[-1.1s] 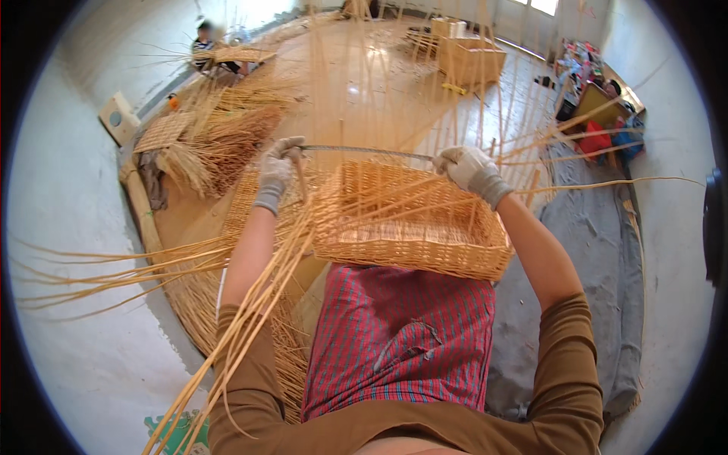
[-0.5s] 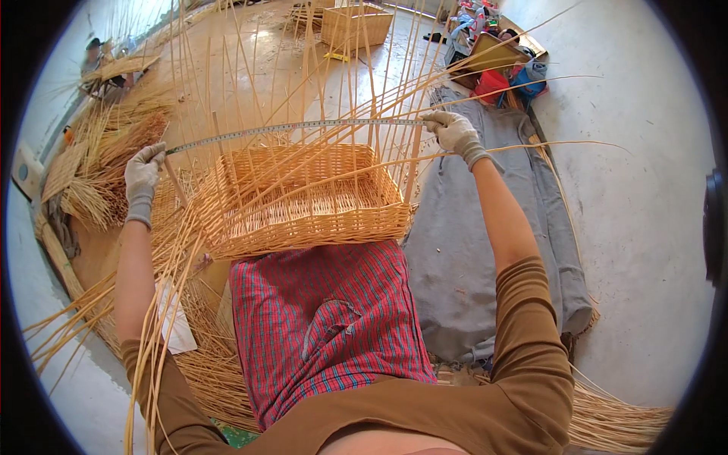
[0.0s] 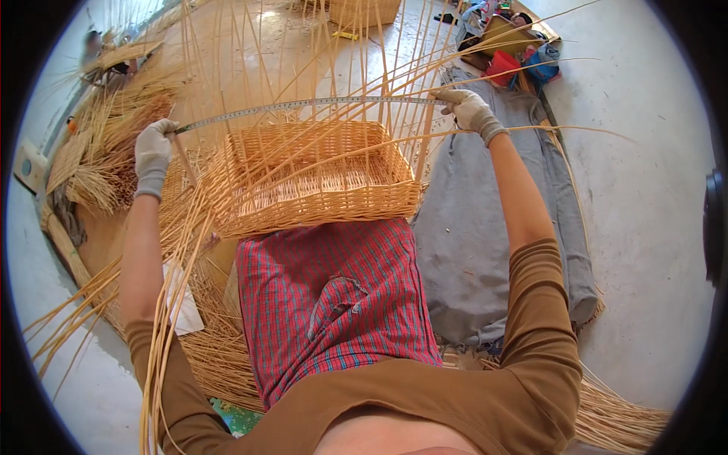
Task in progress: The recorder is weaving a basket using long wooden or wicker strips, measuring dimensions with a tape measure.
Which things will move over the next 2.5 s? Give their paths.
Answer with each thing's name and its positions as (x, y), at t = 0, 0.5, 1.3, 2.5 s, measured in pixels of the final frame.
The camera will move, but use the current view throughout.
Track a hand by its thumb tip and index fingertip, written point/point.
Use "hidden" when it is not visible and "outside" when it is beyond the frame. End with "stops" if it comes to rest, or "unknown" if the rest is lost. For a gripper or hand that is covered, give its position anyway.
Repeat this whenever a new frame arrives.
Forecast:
small white tape measure: (305, 104) (200, 114) (391, 318) (391, 318)
left hand: (167, 132)/(171, 129) (172, 136)/(168, 124) (249, 197)/(235, 186) (253, 199)/(240, 192)
right hand: (447, 107)/(428, 94) (443, 109)/(427, 90) (304, 217)/(299, 214) (272, 195)/(269, 190)

